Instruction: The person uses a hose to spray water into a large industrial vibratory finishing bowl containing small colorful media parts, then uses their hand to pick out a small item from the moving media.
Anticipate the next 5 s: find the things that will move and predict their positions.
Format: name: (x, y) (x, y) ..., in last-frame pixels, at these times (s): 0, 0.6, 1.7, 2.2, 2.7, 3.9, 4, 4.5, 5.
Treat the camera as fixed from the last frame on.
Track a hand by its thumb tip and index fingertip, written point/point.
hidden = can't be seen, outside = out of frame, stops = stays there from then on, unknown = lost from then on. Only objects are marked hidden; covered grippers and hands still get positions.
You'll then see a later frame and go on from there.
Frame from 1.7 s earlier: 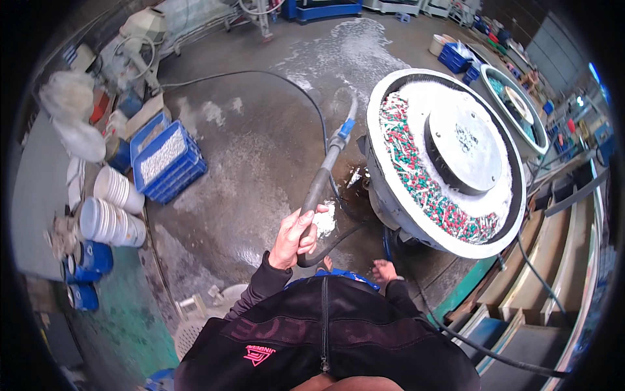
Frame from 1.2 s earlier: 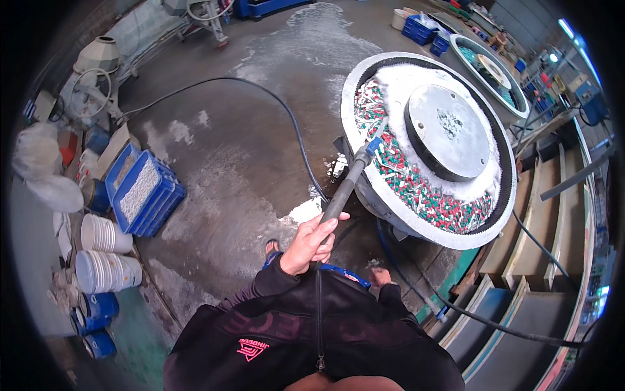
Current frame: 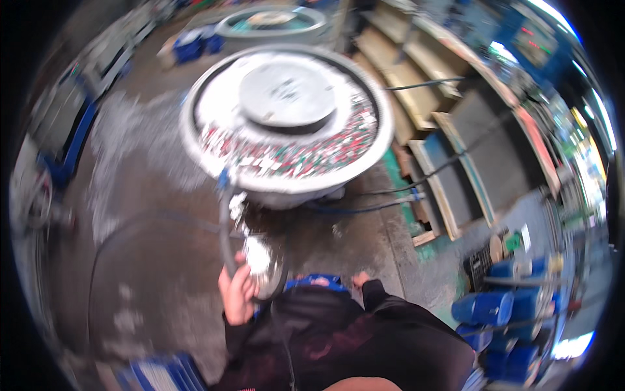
dark gray water hose with blue valve nozzle: (226, 235) (240, 217) (243, 230) (246, 226) (271, 228) (316, 219) (315, 220) (276, 222) (273, 225)
left hand: (249, 265)/(247, 256) (267, 250)/(265, 245) (271, 254)/(267, 250) (274, 259)/(271, 254) (293, 268)/(290, 264) (331, 258)/(328, 253) (330, 258)/(326, 252) (304, 249)/(299, 245) (299, 249)/(301, 246)
right hand: (352, 278)/(354, 284) (343, 261)/(339, 261) (345, 259)/(340, 260) (343, 267)/(338, 266) (341, 270)/(338, 270) (343, 261)/(337, 260) (343, 261)/(337, 261) (349, 263)/(344, 262) (344, 257)/(339, 257)

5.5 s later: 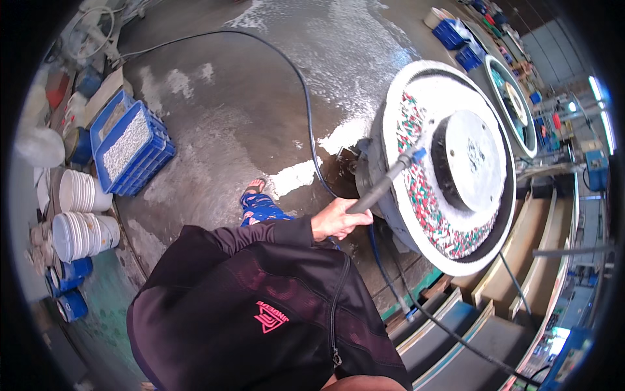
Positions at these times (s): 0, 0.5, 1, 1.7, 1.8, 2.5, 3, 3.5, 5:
dark gray water hose with blue valve nozzle: (381, 187) (353, 124) (328, 97) (334, 102) (328, 99) (333, 101) (335, 101) (338, 101) (331, 105)
left hand: (368, 219)/(366, 218) (334, 153)/(332, 157) (309, 121)/(309, 126) (304, 125)/(304, 129) (302, 124)/(303, 128) (302, 122)/(302, 127) (306, 120)/(305, 126) (312, 125)/(312, 130) (301, 129)/(300, 132)
right hand: (343, 274)/(341, 271) (333, 227)/(331, 226) (315, 230)/(314, 230) (302, 233)/(302, 230) (297, 237)/(297, 234) (291, 231)/(293, 230) (301, 217)/(300, 221) (303, 235)/(304, 233) (297, 230)/(298, 230)

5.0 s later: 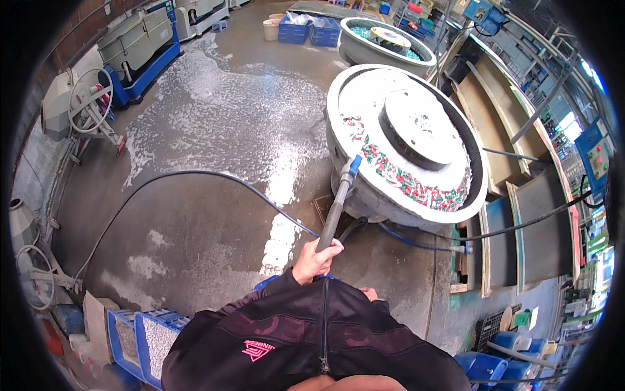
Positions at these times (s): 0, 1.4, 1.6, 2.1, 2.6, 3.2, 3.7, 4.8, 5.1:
dark gray water hose with blue valve nozzle: (335, 210) (365, 202) (371, 202) (395, 200) (415, 218) (420, 217) (391, 202) (272, 193) (272, 184)
left hand: (336, 249)/(336, 250) (380, 237)/(380, 235) (388, 234)/(387, 233) (406, 232)/(404, 232) (417, 252)/(415, 252) (422, 247)/(418, 247) (393, 225)/(403, 229) (274, 197)/(285, 208) (272, 192)/(283, 203)
right hand: (357, 291)/(356, 290) (383, 292)/(380, 290) (385, 284)/(381, 282) (394, 283)/(390, 281) (387, 287)/(385, 286) (392, 286)/(388, 283) (394, 292)/(391, 292) (345, 266)/(342, 264) (344, 285)/(343, 284)

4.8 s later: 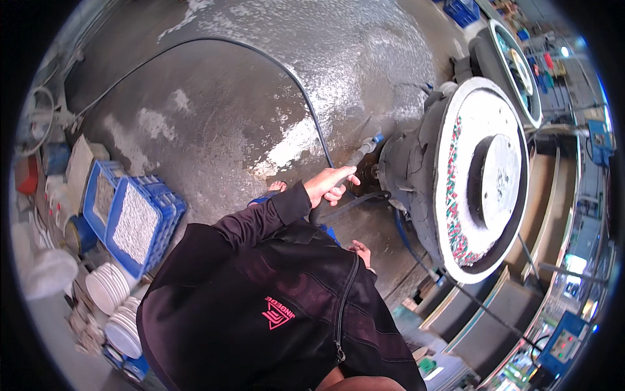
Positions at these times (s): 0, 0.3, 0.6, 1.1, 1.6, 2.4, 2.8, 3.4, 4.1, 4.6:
dark gray water hose with blue valve nozzle: (354, 159) (362, 152) (356, 149) (342, 135) (340, 130) (287, 91) (300, 82) (299, 84) (310, 100) (301, 93)
left hand: (354, 168)/(356, 184) (357, 163)/(359, 180) (352, 161)/(355, 175) (341, 159)/(343, 169) (342, 150)/(343, 160) (281, 109)/(287, 118) (290, 101)/(294, 110) (284, 101)/(288, 109) (298, 116)/(299, 125) (293, 111)/(297, 118)
right hand: (354, 244)/(352, 239) (341, 258)/(340, 255) (354, 260)/(354, 258) (345, 254)/(343, 249) (344, 254)/(343, 251) (333, 243)/(331, 243) (332, 246)/(332, 239) (317, 227)/(318, 226) (321, 228)/(323, 229) (321, 233)/(323, 234)

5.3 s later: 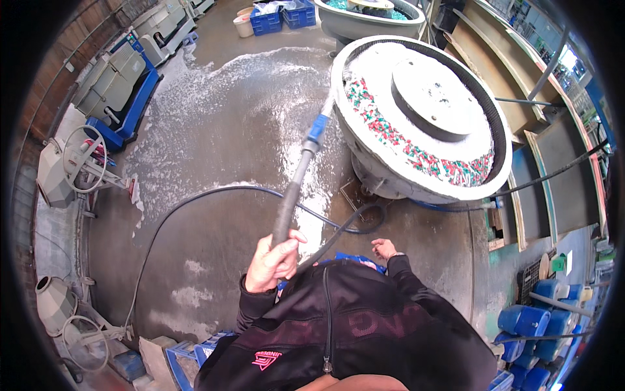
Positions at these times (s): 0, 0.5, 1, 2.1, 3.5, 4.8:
dark gray water hose with blue valve nozzle: (290, 198) (334, 169) (350, 186) (327, 145) (291, 178) (359, 161)
left hand: (293, 240)/(303, 242) (333, 198)/(350, 209) (352, 221)/(363, 229) (322, 194)/(325, 193) (270, 212)/(275, 208) (354, 207)/(355, 205)
right hand: (377, 248)/(372, 244) (400, 287)/(396, 288) (411, 177)/(409, 166) (338, 99)/(344, 93) (326, 134)/(332, 127) (371, 120)/(373, 113)

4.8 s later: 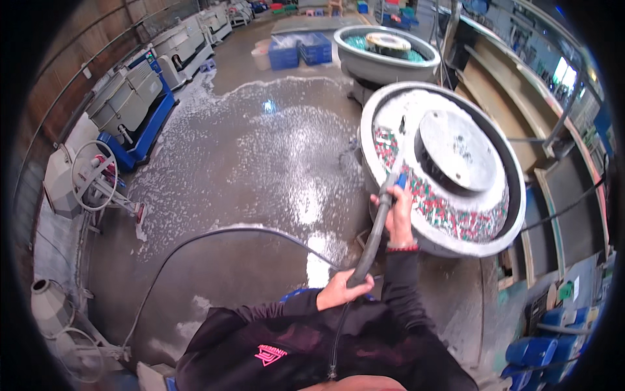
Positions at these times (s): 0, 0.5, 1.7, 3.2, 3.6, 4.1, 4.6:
dark gray water hose with blue valve nozzle: (376, 235) (377, 243) (397, 256) (403, 240) (397, 239) (394, 240) (398, 251)
left hand: (370, 285)/(371, 282) (379, 285)/(379, 282) (398, 288)/(398, 283) (410, 284)/(409, 281) (403, 283)/(402, 280) stops
right hand: (389, 188)/(391, 179) (389, 191)/(391, 183) (412, 212)/(414, 205) (407, 194)/(408, 180) (403, 192)/(403, 178) (401, 198)/(402, 188) (411, 203)/(413, 194)

